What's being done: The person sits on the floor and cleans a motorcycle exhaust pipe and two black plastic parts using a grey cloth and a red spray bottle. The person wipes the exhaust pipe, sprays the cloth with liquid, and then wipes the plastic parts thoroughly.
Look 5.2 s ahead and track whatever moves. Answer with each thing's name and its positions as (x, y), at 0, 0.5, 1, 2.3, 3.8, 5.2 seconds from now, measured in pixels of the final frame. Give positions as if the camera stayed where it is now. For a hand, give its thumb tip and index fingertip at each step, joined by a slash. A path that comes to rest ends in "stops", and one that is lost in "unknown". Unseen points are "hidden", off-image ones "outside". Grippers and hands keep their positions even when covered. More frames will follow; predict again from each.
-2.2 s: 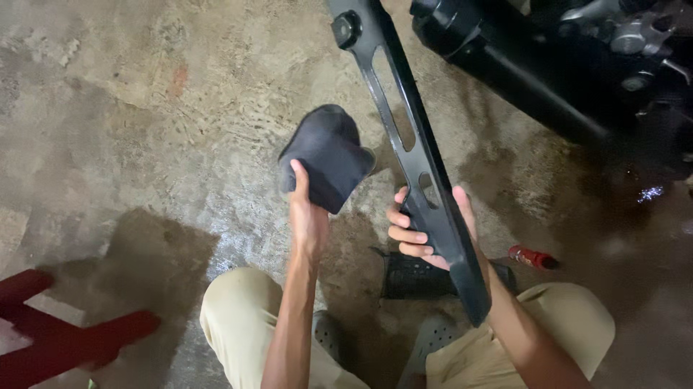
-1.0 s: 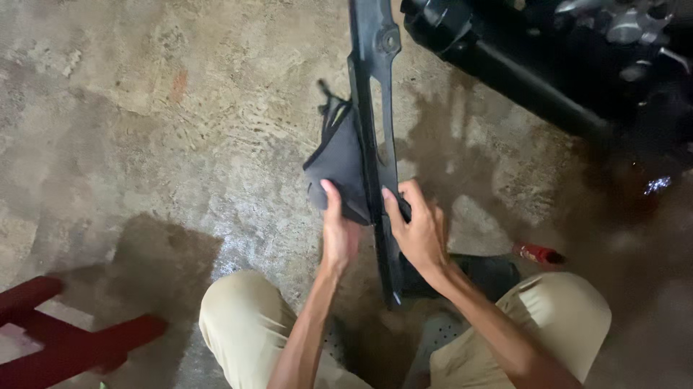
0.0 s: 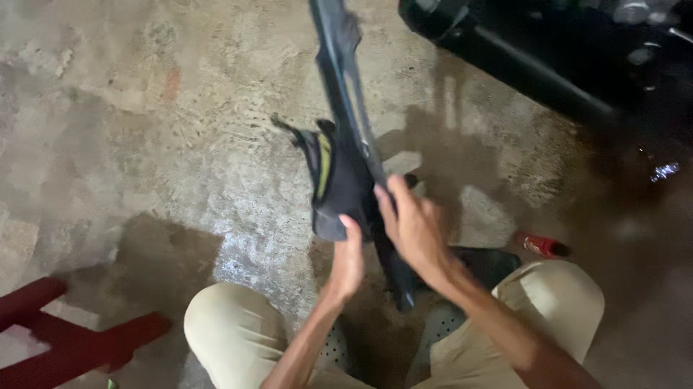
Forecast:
grey cloth: (338, 182) (353, 197) (335, 210) (348, 251) (351, 170) (323, 190)
long black slotted chain guard: (363, 140) (363, 113) (345, 119) (368, 127) (335, 203) (326, 146)
left hand: (344, 218)/(347, 201) (373, 244)/(367, 216) (338, 240)/(343, 224) (320, 250)/(352, 235) (295, 189)/(335, 178) (332, 219)/(333, 205)
right hand: (380, 192)/(388, 196) (377, 142)/(388, 145) (358, 145)/(369, 148) (372, 156)/(379, 159) (362, 228)/(370, 227) (400, 224)/(386, 246)

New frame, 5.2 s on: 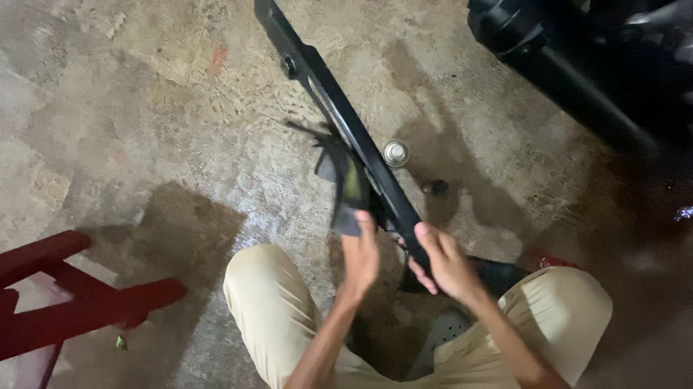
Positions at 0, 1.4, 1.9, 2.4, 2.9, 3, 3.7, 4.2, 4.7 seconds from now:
grey cloth: (346, 184) (384, 206) (387, 163) (319, 154) (390, 235) (389, 234) (296, 104) (284, 80) (287, 85)
long black slotted chain guard: (357, 140) (397, 128) (358, 131) (339, 137) (377, 125) (379, 124) (352, 174) (354, 182) (360, 171)
left hand: (353, 213)/(353, 200) (396, 235)/(415, 243) (329, 162)/(364, 164) (292, 155)/(321, 141) (392, 256)/(400, 250) (398, 260)/(404, 253) (278, 110)/(317, 102) (260, 82)/(302, 79) (272, 86)/(307, 82)
right hand: (422, 225)/(404, 245) (434, 203)/(420, 240) (463, 205)/(395, 234) (459, 207)/(403, 250) (434, 216)/(413, 215) (439, 222)/(406, 217) (405, 285)/(403, 273) (427, 301)/(434, 281) (421, 289)/(426, 277)

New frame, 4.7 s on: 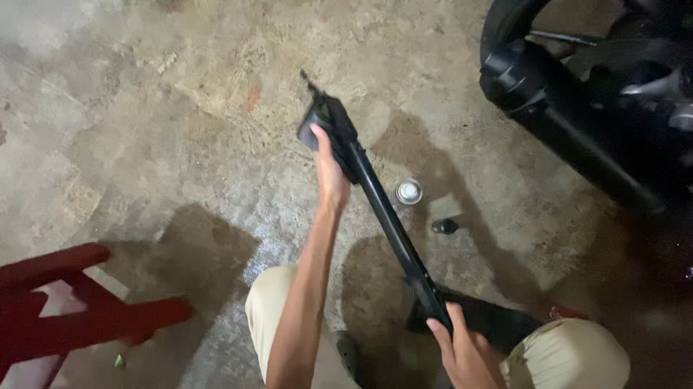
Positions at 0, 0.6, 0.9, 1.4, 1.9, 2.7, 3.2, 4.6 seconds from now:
grey cloth: (325, 128) (380, 211) (386, 222) (391, 244) (404, 246) (391, 251) (366, 223) (354, 231)
long black slotted chain guard: (381, 207) (423, 132) (420, 124) (427, 127) (406, 134) (387, 130) (422, 136) (380, 143)
left hand: (313, 128)/(342, 126) (374, 198)/(382, 201) (384, 208)/(386, 220) (400, 235)/(391, 232) (420, 254)/(415, 235) (352, 204)/(396, 220) (335, 218)/(346, 212) (354, 248)/(378, 242)
right hand: (437, 326)/(442, 315) (447, 233)/(441, 228) (409, 245)/(435, 219) (435, 230)/(451, 214) (418, 243)/(432, 222) (428, 251)/(444, 202) (480, 206)/(436, 208) (386, 259)/(381, 238)

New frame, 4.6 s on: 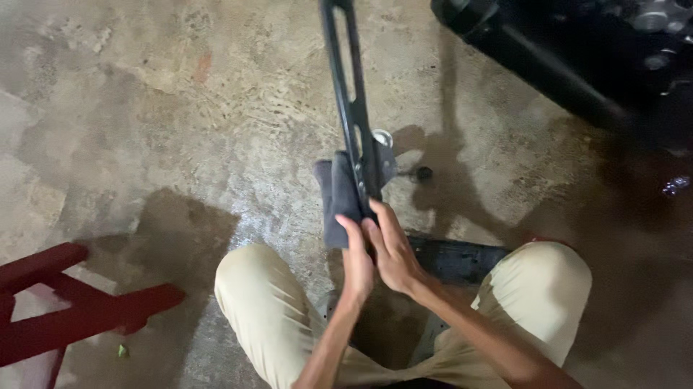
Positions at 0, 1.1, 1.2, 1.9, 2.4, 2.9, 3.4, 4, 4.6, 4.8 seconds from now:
grey cloth: (339, 200) (321, 155) (326, 155) (313, 145) (318, 139) (354, 187) (391, 236) (396, 235) (458, 235) (469, 250)
long black slotted chain guard: (353, 103) (350, 98) (353, 100) (336, 118) (349, 120) (481, 124) (452, 129) (443, 127) (452, 132) (452, 132)
left hand: (339, 217)/(366, 207) (286, 147)/(318, 136) (297, 145)/(327, 136) (301, 134)/(306, 119) (301, 129)/(304, 117) (338, 170)/(335, 161) (373, 219)/(370, 215) (379, 218)/(377, 213) (423, 202)/(416, 205) (387, 228)/(379, 236)
right hand: (372, 224)/(367, 204) (440, 192)/(411, 203) (436, 187)/(416, 223) (443, 192)/(419, 217) (473, 180)/(437, 184) (562, 217)/(534, 191) (480, 191)/(474, 173) (465, 185)/(486, 167) (490, 239)/(467, 228) (508, 243)/(476, 231)

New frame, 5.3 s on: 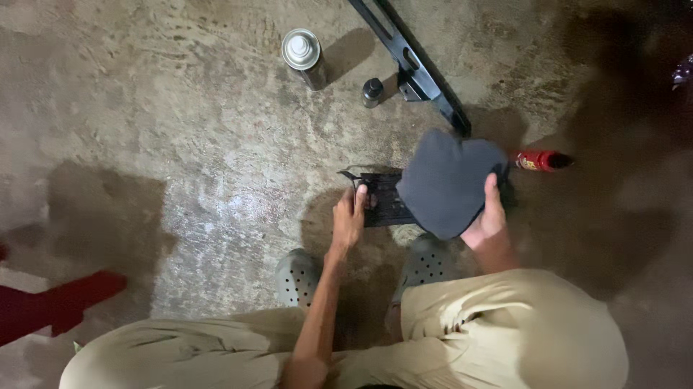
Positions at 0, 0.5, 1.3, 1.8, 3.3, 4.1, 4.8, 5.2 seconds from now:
grey cloth: (449, 184) (409, 94) (290, 102) (276, 70) (272, 128) (217, 161) (258, 137) (200, 180)
black perforated plastic cover: (392, 199) (237, 176) (200, 123) (229, 117) (267, 136) (244, 130) (250, 138) (205, 110)
left hand: (364, 187)/(363, 197) (210, 78)/(211, 107) (193, 53)/(196, 90) (215, 88)/(210, 112) (205, 109)/(205, 106) (163, 206)/(207, 206) (175, 195)/(218, 199) (148, 201)/(179, 187)
right hand: (496, 178)/(462, 163) (474, 34)/(400, 36) (318, 70)/(314, 73) (260, 104)/(272, 86) (258, 148)/(259, 137) (206, 197)/(204, 163) (232, 169)/(231, 147) (199, 227)/(191, 203)

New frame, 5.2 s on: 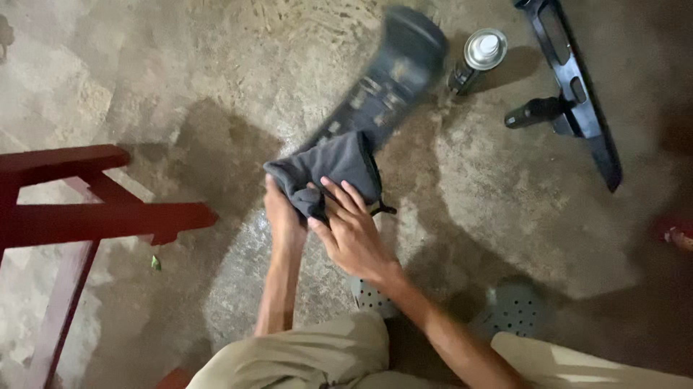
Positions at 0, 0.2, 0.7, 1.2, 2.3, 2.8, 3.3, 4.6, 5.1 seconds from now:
grey cloth: (327, 173) (334, 176) (360, 170) (342, 207) (391, 141) (372, 154) (531, 153) (459, 190) (390, 157)
black perforated plastic cover: (363, 111) (360, 105) (381, 106) (378, 117) (382, 150) (354, 134) (359, 168) (359, 113) (326, 98)
left hand: (266, 175)/(292, 169) (268, 176)/(294, 166) (267, 185)/(299, 184) (279, 183)/(304, 180) (267, 189)/(302, 200) (263, 154)/(284, 159) (287, 103)/(289, 123) (356, 130)/(341, 104) (338, 116)/(312, 96)
right hand: (315, 219)/(311, 192) (317, 219)/(313, 190) (348, 205)/(340, 181) (330, 239)/(320, 225) (368, 183)/(373, 152) (363, 191)/(374, 171) (501, 135)/(511, 122) (450, 175)/(451, 159) (390, 199)/(385, 177)

